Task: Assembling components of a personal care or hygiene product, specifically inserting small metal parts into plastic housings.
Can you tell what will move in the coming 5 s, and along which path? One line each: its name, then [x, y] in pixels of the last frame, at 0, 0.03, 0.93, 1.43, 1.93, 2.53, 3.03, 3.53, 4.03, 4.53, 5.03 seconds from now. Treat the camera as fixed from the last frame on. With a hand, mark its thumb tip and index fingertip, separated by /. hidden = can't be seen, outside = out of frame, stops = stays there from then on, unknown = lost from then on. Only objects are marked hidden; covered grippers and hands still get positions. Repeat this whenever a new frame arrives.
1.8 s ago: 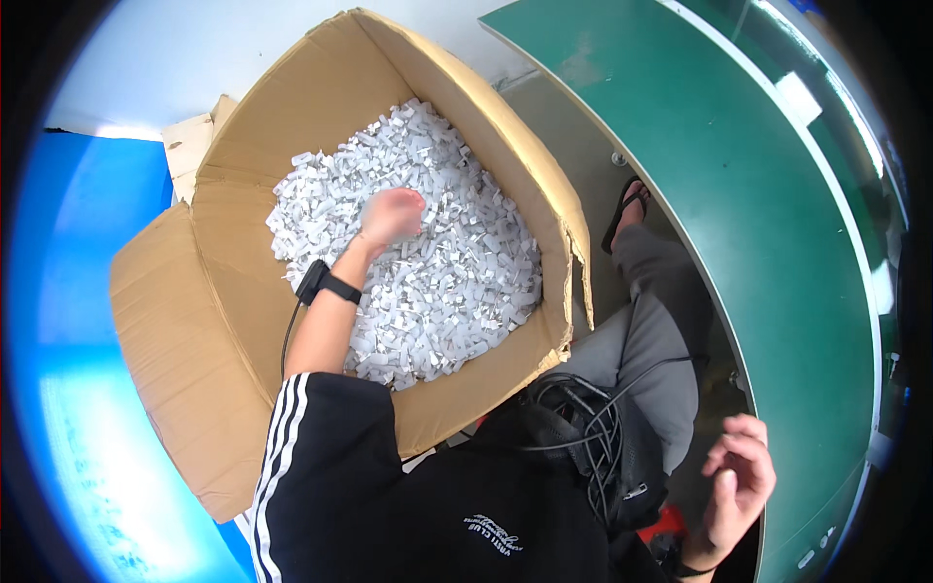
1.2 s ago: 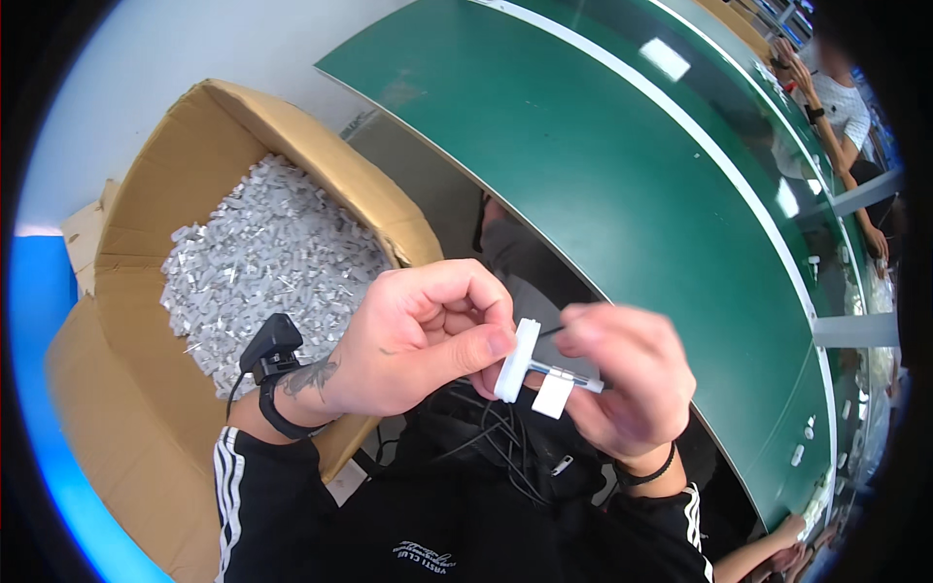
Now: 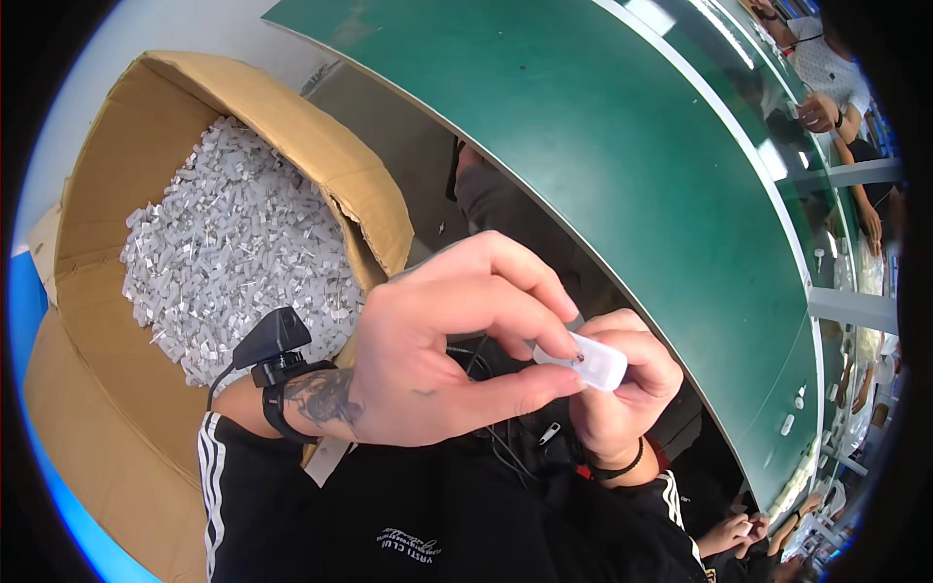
white plastic housing with wired metal pin: [586, 360] [585, 359] [579, 367] [579, 365] [578, 363] [569, 355] [578, 350] [576, 361] [578, 369] [584, 385] [559, 343]
left hand: [549, 387]/[555, 350] [549, 387]/[554, 352] [556, 398]/[543, 364] [544, 397]/[539, 370] [541, 348]/[545, 339] [540, 348]/[534, 334] [534, 342]/[538, 331] [540, 376]/[543, 352] [568, 417]/[556, 365] [549, 403]/[581, 350] [546, 375]/[568, 331]
right hand: [568, 361]/[577, 344] [567, 361]/[576, 343] [566, 364]/[577, 353] [568, 364]/[582, 357] [571, 357]/[586, 354] [571, 354]/[581, 351] [578, 355]/[588, 343] [565, 361]/[580, 352] [562, 373]/[579, 359] [565, 383]/[578, 366] [586, 369]/[603, 350]

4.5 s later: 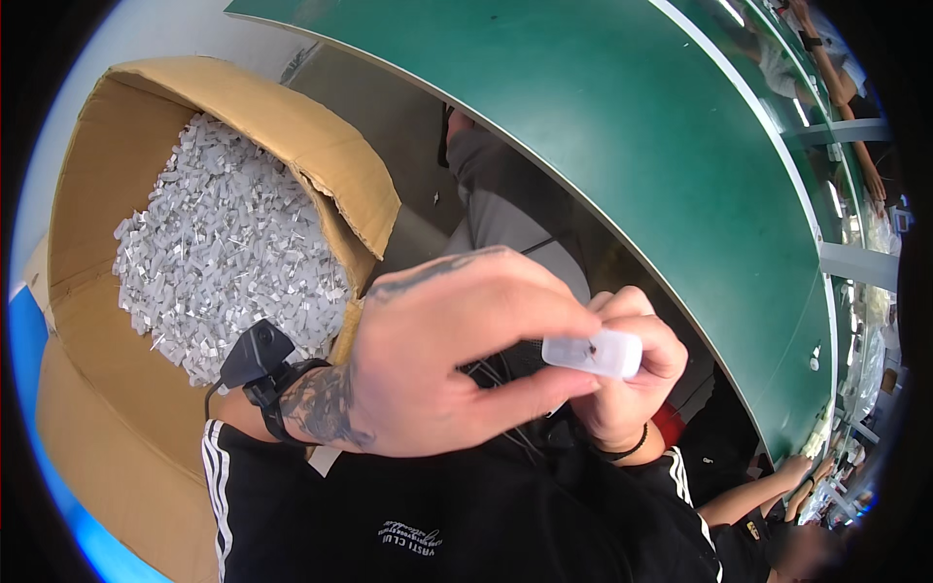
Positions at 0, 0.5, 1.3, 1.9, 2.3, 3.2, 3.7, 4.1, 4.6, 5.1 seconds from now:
white plastic housing with wired metal pin: [592, 351] [560, 305] [609, 350] [612, 360] [605, 352] hidden hidden hidden hidden hidden
left hand: [553, 374]/[585, 312] [547, 343]/[569, 291] [562, 380]/[591, 344] [561, 387]/[591, 343] [561, 383]/[591, 343] [589, 400]/[623, 355] [189, 176]/[184, 175] [220, 261]/[208, 263] [216, 230]/[211, 223] [368, 293]/[327, 271]
right hand: [570, 350]/[583, 330] [593, 333]/[611, 311] [580, 353]/[598, 335] [582, 356]/[593, 337] [581, 349]/[589, 337] [593, 363]/[597, 353] [818, 154]/[806, 142] unknown

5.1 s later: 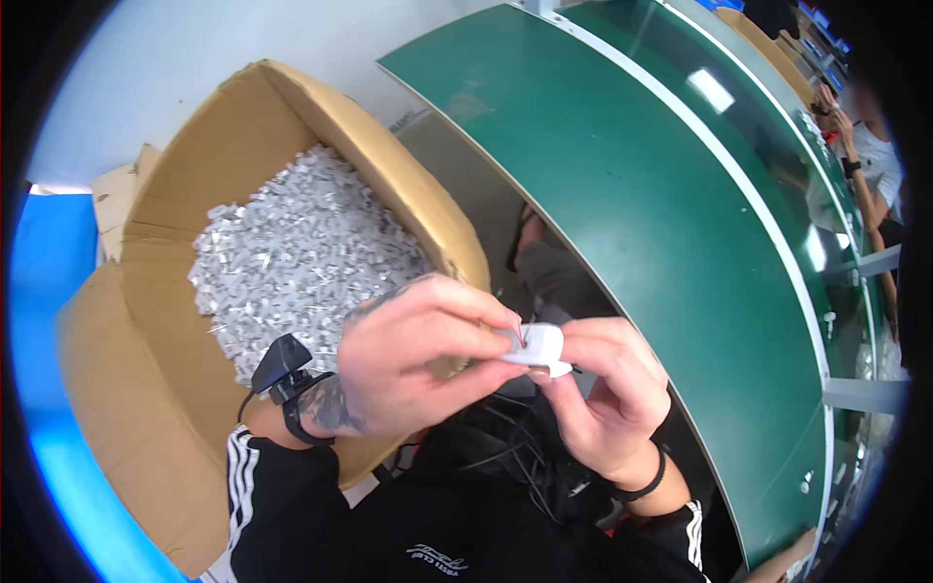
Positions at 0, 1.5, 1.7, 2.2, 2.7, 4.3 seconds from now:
white plastic housing with wired metal pin: [534, 345] [638, 430] [632, 434] [630, 430] [642, 429] hidden
left hand: [507, 367]/[499, 346] [603, 438]/[621, 402] [594, 443]/[615, 407] [603, 438]/[619, 397] [599, 440]/[618, 411] [320, 325]/[315, 311]
right hand: [540, 362]/[551, 337] [618, 425]/[628, 421] [615, 427]/[633, 424] [611, 429]/[625, 424] [626, 439]/[640, 416] unknown

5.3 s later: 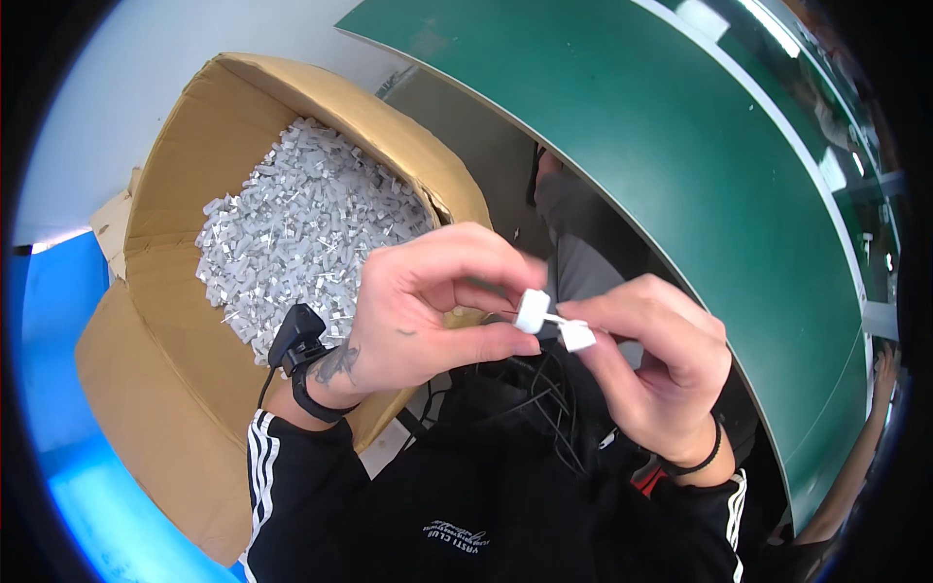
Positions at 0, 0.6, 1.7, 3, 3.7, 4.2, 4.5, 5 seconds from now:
white plastic housing with wired metal pin: [536, 312] [571, 342] [630, 371] hidden hidden hidden hidden hidden
wired metal pin with white tag: hidden hidden hidden hidden [512, 305] [598, 326] [651, 332] [700, 337]
left hand: [528, 351]/[530, 280] [547, 365]/[562, 310] [592, 381]/[616, 345] [356, 272]/[351, 267] [479, 256]/[488, 246] [548, 324]/[554, 304] [520, 319]/[519, 297] [329, 229]/[324, 231]
right hand: [578, 329]/[576, 310] [600, 352]/[597, 330] [621, 370]/[625, 359] [872, 293]/[867, 265] [533, 298]/[509, 273] [583, 330]/[594, 312] [594, 322]/[606, 314] [699, 344]/[695, 334]

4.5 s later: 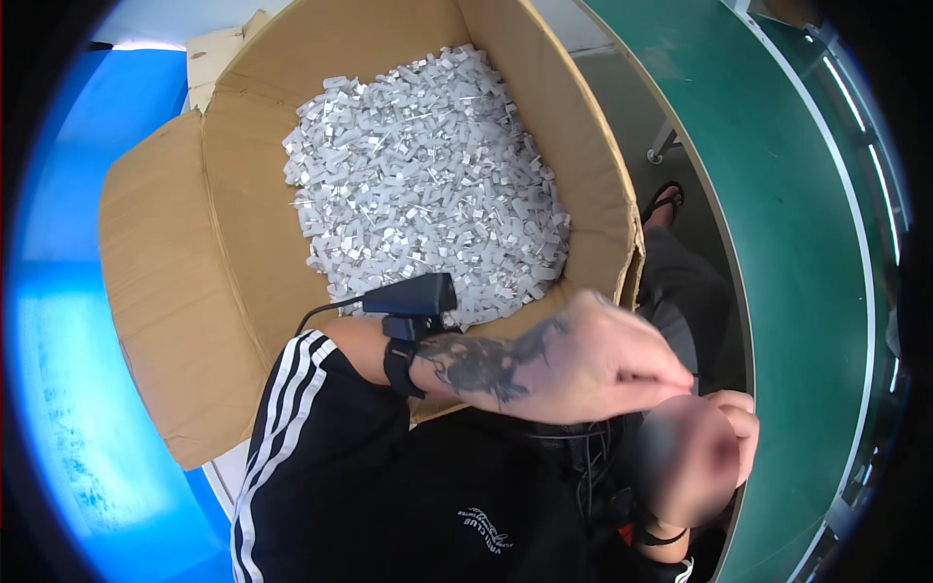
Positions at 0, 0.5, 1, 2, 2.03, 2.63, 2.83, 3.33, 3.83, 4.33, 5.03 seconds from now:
wired metal pin with white tag: [723, 441] [736, 456] [710, 466] [777, 411] [780, 410] [795, 401] [794, 401] [754, 440] [735, 430] [726, 436] [714, 470]
white plastic housing: hidden hidden hidden [734, 444] [736, 444] [723, 453] [725, 444] [748, 388] [728, 410] [716, 421] [721, 474]
left hand: [671, 394]/[679, 375] [443, 163]/[436, 161] [476, 133]/[465, 133] [724, 424]/[740, 411] [733, 420]/[741, 406] [706, 468]/[737, 430] [699, 457]/[737, 425] [737, 412]/[770, 355] [705, 421]/[752, 388] [694, 429]/[734, 405] [704, 471]/[740, 457]
right hand: [703, 418]/[710, 414] [732, 461]/[733, 452] [718, 471]/[720, 462] [771, 419]/[781, 399] [776, 422]/[786, 401] [796, 416]/[801, 395] [791, 418]/[801, 401] [752, 438]/[779, 438] [733, 437]/[757, 435] [722, 444]/[748, 441] [706, 466]/[720, 458]

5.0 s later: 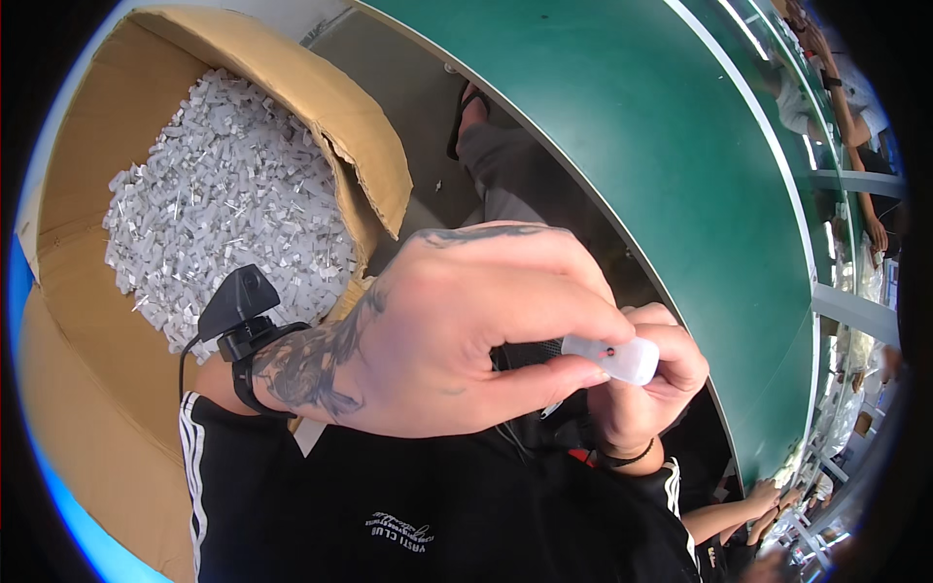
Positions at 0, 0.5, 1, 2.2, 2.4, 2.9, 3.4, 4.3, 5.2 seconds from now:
wired metal pin with white tag: [609, 351] [605, 361] [681, 314] hidden hidden hidden hidden hidden hidden
white plastic housing: [614, 357] [607, 368] [680, 313] hidden hidden hidden hidden hidden hidden
white plastic housing with wired metal pin: hidden hidden hidden hidden hidden [254, 149] [370, 253] [465, 235] [476, 261]
left hand: [576, 370]/[615, 331] [578, 373]/[618, 345] [297, 115]/[304, 85] [269, 150]/[269, 132] [291, 157]/[293, 143] [233, 141]/[239, 140] [297, 257]/[294, 208] [453, 316]/[454, 180] [442, 284]/[464, 211]
right hand: [596, 350]/[607, 333] [594, 356]/[602, 345] [689, 312]/[689, 320] [824, 212]/[825, 203] [825, 265]/[832, 248] [600, 313]/[597, 275] [346, 293]/[350, 216] [427, 280]/[439, 211] [514, 264]/[526, 225]

